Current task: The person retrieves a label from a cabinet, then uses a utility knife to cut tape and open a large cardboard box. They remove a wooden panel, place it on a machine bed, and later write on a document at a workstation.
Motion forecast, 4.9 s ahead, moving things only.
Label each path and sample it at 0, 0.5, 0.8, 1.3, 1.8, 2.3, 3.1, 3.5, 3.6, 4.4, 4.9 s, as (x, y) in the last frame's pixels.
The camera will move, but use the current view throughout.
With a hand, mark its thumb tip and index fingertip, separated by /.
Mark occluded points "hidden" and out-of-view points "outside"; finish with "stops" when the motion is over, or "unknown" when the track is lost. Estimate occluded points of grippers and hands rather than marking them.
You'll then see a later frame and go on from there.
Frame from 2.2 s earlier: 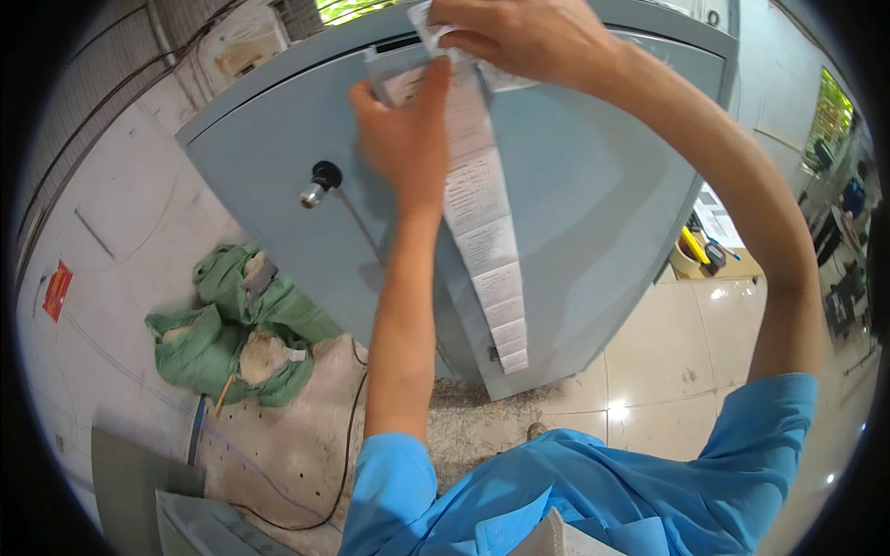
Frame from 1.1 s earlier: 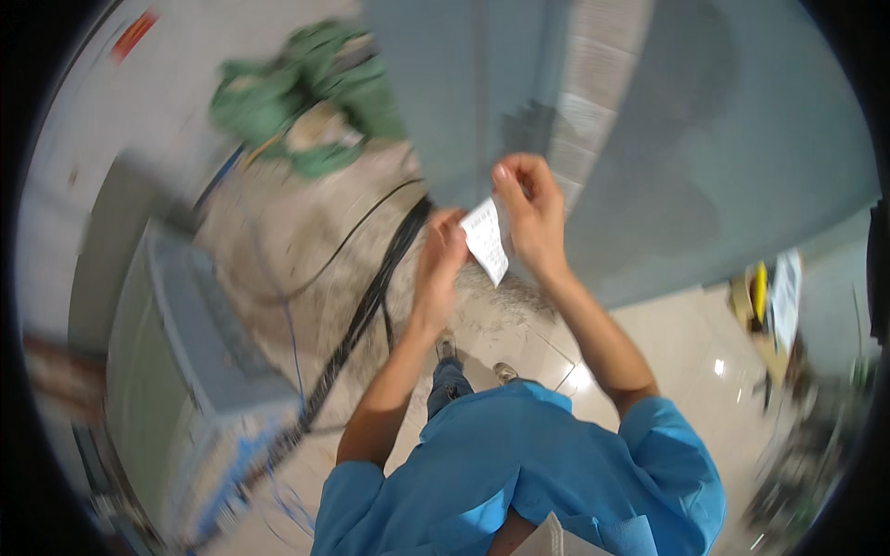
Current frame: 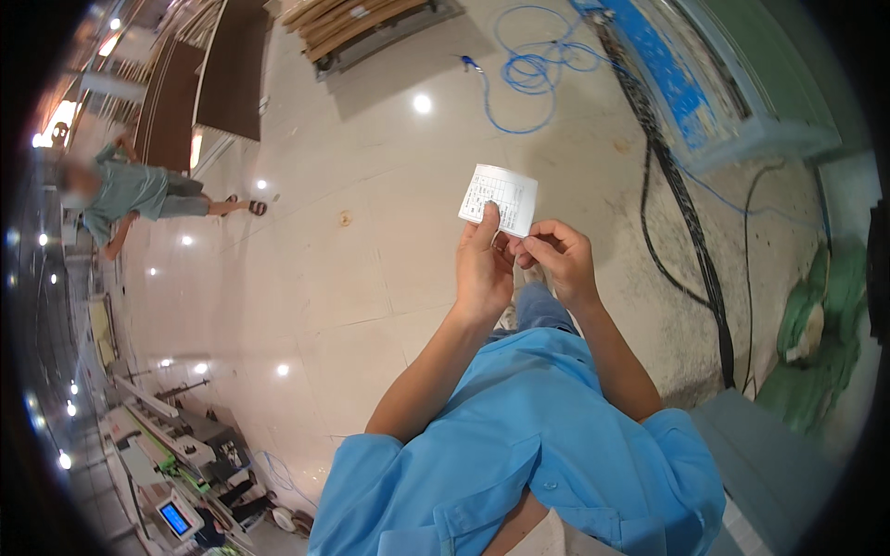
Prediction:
white printed label: (499, 200) (371, 97) (294, 102) (244, 67) (231, 39) (214, 52) (212, 39) (220, 57) (224, 67) (227, 82) (228, 81)
left hand: (488, 205)/(502, 201) (352, 128)/(346, 125) (297, 108)/(297, 106) (245, 75)/(250, 72) (224, 55)/(225, 54) (215, 59)/(219, 57) (212, 37)/(221, 38) (220, 58)/(223, 59) (223, 68)/(228, 68) (224, 82)/(229, 85) (226, 81)/(234, 82)
right hand: (530, 238)/(525, 236) (370, 119)/(369, 118) (302, 106)/(304, 105) (246, 67)/(247, 69) (227, 52)/(228, 53) (218, 50)/(218, 52) (216, 38)/(214, 43) (230, 65)/(230, 67) (230, 78)/(230, 81) (220, 83)/(226, 83) (221, 78)/(226, 82)

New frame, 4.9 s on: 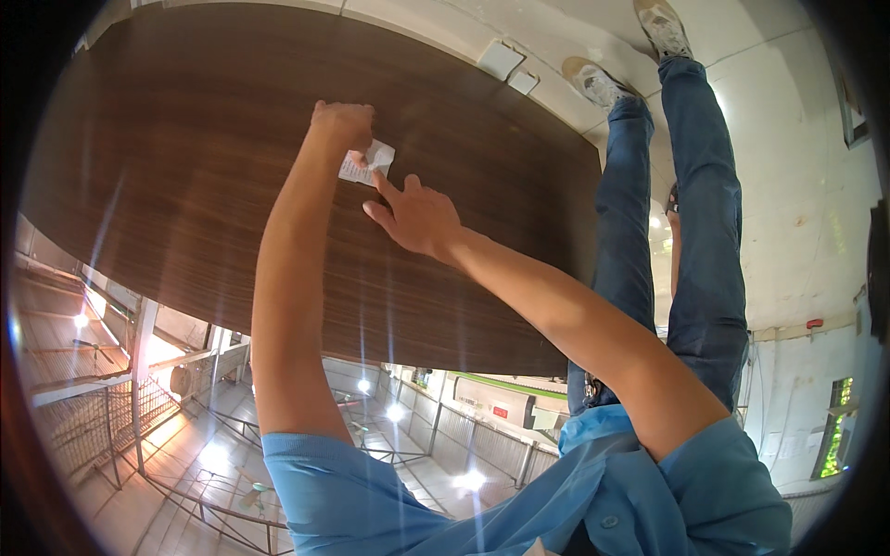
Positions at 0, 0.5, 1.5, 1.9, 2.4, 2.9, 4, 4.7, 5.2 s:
white printed label: (367, 163) (361, 184) stops
left hand: (355, 166)/(362, 126) (345, 246)/(313, 229) (411, 273)/(370, 284) (811, 255)/(799, 212) unknown
right hand: (374, 208)/(383, 178) (385, 221)/(398, 182) (808, 221)/(797, 209) (838, 269)/(829, 257) (859, 320)/(853, 297) (814, 308)/(803, 310) unknown

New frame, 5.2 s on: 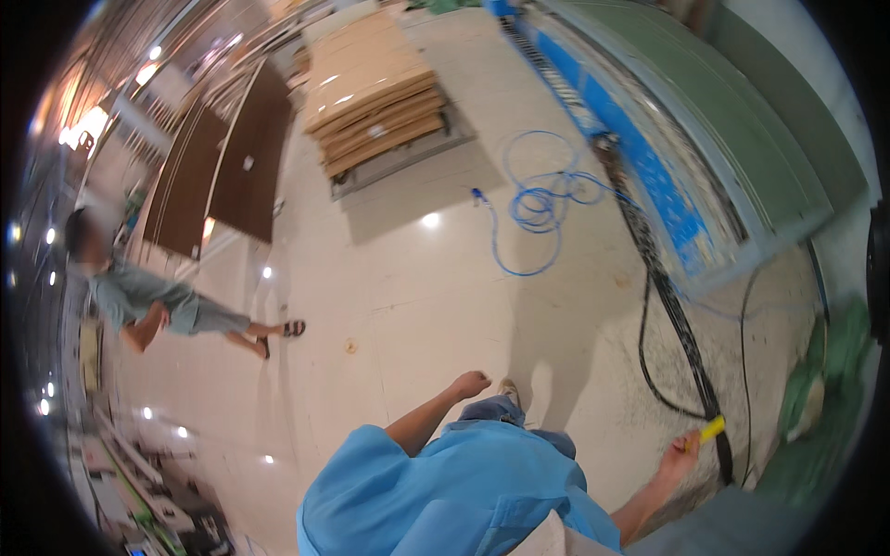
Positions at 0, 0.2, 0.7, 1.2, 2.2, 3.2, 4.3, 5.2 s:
yellow utility knife: (709, 431) (643, 262) (399, 98) (333, 87) (304, 89) (287, 112) (326, 78) (327, 68)
large flat cardboard box: (362, 67) (362, 67) (362, 67) (362, 67) (362, 67) (341, 90) (341, 81) (347, 65)
left hand: (490, 383)/(485, 382) (484, 321)/(488, 325) (366, 303)/(369, 307) (352, 216)/(357, 220) (317, 142)/(314, 149) (319, 132)/(316, 139) (317, 128)/(318, 131) (318, 128)/(316, 129)
right hand: (701, 443)/(699, 434) (663, 287)/(651, 279) (433, 132)/(430, 137) (361, 106)/(365, 107) (336, 110)/(337, 111) (309, 121)/(308, 125) (359, 99)/(360, 100) (344, 104)/(346, 106)

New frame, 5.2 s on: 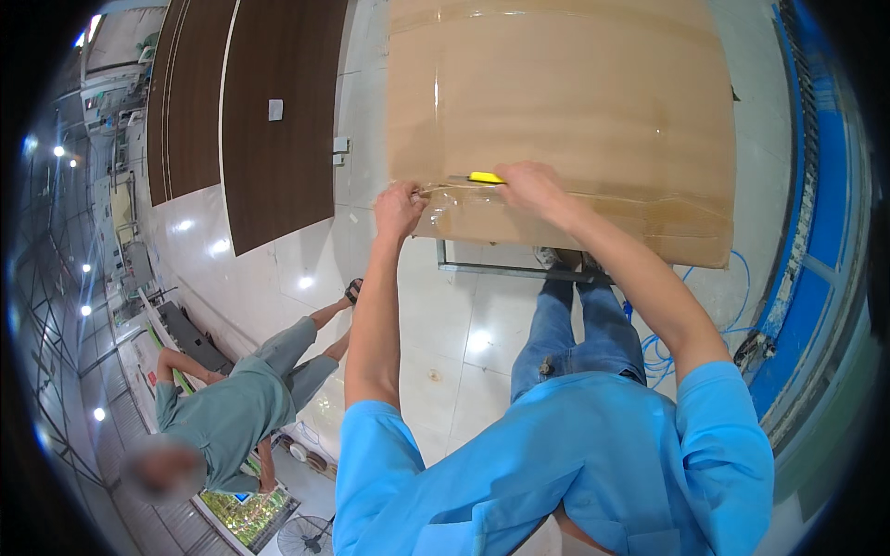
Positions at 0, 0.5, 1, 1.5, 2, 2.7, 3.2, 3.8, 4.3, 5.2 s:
yellow utility knife: (485, 178) (452, 177) (557, 158) (520, 186) (673, 194) (701, 189) (703, 203) (754, 242) (752, 253) (674, 69)
large flat cardboard box: (556, 111) (547, 112) (561, 110) (559, 115) (568, 101) (612, 93) (634, 107) (632, 112) (617, 69) (532, 55)
left hand: (425, 199)/(419, 189) (427, 199)/(420, 191) (444, 204)/(440, 185) (464, 215)/(460, 200) (547, 213)/(544, 188) (612, 218)/(596, 198) (637, 228)/(622, 208) (685, 311)/(678, 282) (651, 241)/(651, 250) (580, 223)/(546, 240)
right hand: (505, 190)/(506, 182) (471, 184)/(473, 180) (563, 168)/(565, 161) (546, 188)/(540, 184) (693, 206)/(684, 198) (720, 193)/(716, 190) (718, 213)/(716, 206) (755, 254)/(755, 251) (752, 257)/(749, 258) (692, 73)/(677, 62)

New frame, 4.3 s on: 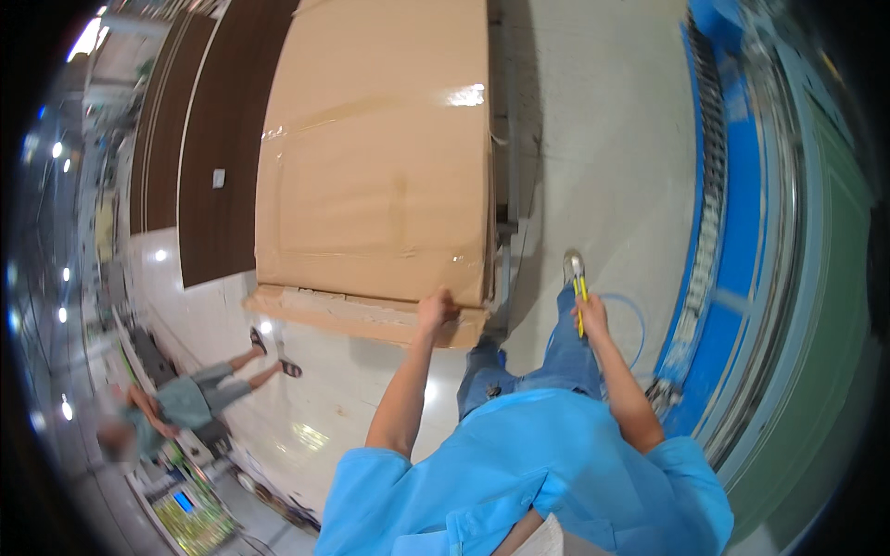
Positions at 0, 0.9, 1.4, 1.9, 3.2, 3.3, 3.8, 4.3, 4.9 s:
yellow utility knife: (580, 295) (429, 136) (302, 109) (285, 125) (314, 10) (314, 11) outside outside (316, 13)
large flat cardboard box: (378, 153) (437, 108) stops
left hand: (449, 291)/(453, 299) (380, 278)/(357, 291) (302, 193)/(284, 202) (299, 169)/(291, 180) (297, 80)/(294, 94) (299, 81)/(297, 96) (315, 38)/(314, 52) (316, 36)/(306, 52) (326, 26)/(326, 35)
right hand: (578, 299)/(578, 301) (444, 134)/(435, 128) (309, 100)/(305, 101) (288, 111)/(287, 117) (317, 0)/(315, 3) (315, 2)/(314, 5) outside outside (320, 4)/(316, 10)

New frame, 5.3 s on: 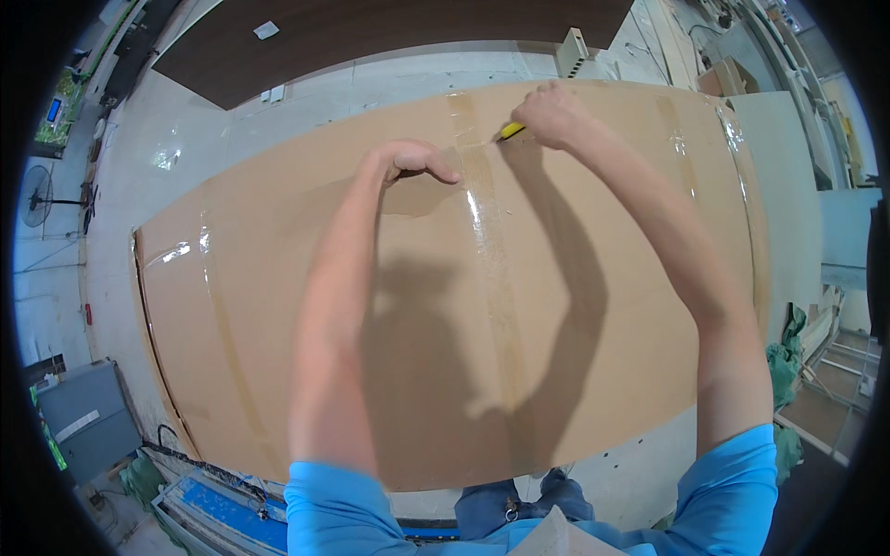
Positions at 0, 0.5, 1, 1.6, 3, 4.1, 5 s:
yellow utility knife: (510, 129) (699, 135) (671, 129) (728, 135) (718, 289) (706, 401) (710, 378)
left hand: (457, 181)/(452, 177) (528, 148)/(513, 154) (520, 121)/(496, 143) (662, 132)/(640, 132) (613, 428)/(607, 416) (736, 336)/(715, 331) (727, 312)/(711, 313)
right hand: (540, 121)/(529, 119) (716, 148)/(706, 133) (690, 134)/(678, 127) (743, 147)/(734, 139) (711, 308)/(722, 287) (703, 406)/(709, 396) (716, 371)/(709, 373)

